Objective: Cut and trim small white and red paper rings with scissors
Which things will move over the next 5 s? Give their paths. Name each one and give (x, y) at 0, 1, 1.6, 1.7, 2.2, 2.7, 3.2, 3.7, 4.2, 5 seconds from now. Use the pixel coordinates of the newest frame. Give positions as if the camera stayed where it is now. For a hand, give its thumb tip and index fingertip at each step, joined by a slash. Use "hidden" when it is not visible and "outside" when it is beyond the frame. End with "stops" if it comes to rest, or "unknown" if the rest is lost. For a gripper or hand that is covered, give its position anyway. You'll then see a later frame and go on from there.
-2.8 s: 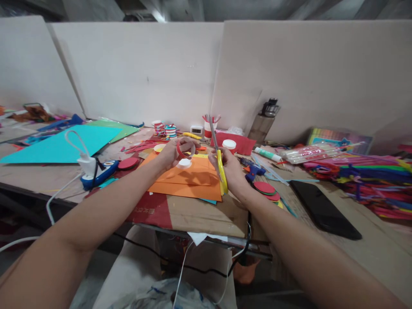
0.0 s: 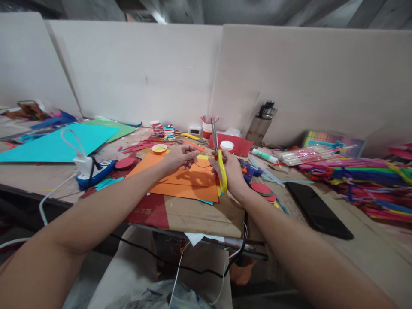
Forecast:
yellow-handled scissors: (218, 154) (220, 154) (219, 154) (219, 154) (218, 154) (212, 153) (205, 161) stops
red paper ring: (202, 160) (201, 157) (202, 159) (204, 158) (211, 161) (194, 154) (177, 140) (181, 140) (179, 147) (182, 146)
left hand: (203, 152)/(198, 155) (200, 149)/(196, 152) (201, 151)/(198, 149) (202, 156)/(201, 151) (205, 157)/(203, 151) (204, 149)/(197, 152) (186, 131)/(180, 134) (185, 142)/(180, 140) (182, 148)/(177, 147) (191, 143)/(186, 143)
right hand: (205, 158)/(211, 154) (208, 154)/(211, 154) (207, 159)/(211, 154) (208, 162)/(211, 154) (214, 165)/(210, 157) (204, 160)/(205, 151) (204, 167)/(203, 162) stops

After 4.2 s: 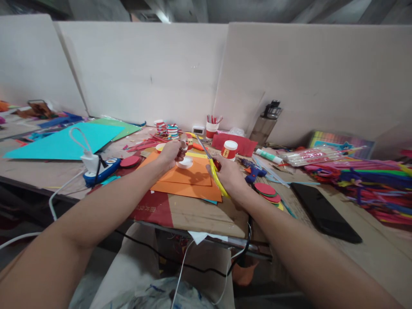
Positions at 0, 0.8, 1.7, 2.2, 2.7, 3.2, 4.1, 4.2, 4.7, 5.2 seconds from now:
yellow-handled scissors: (210, 159) (209, 160) (221, 153) (221, 153) (224, 153) (225, 152) (229, 149) (227, 150) (216, 154) (212, 157)
red paper ring: (183, 146) (186, 146) (203, 156) (203, 155) (206, 152) (206, 155) (189, 143) (189, 146) stops
left hand: (186, 147)/(181, 146) (195, 142)/(190, 142) (195, 152)/(196, 150) (198, 150)/(197, 150) (203, 147)/(199, 145) (204, 147)/(201, 146) (197, 145)/(196, 144) (197, 146)/(197, 144) (196, 143)/(192, 148) (197, 143)/(189, 147)
right hand: (209, 166)/(207, 162) (208, 168)/(207, 164) (209, 159)/(212, 152) (210, 159)/(213, 152) (214, 158)/(217, 152) unknown

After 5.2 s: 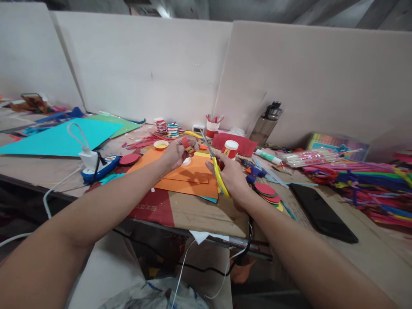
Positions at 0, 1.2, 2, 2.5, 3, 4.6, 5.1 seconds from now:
left hand: (199, 142)/(191, 146) (192, 151)/(190, 148) (195, 138)/(194, 138) (196, 138)/(190, 138) (198, 139)/(189, 141) (196, 141)/(189, 142) (193, 140)/(188, 142)

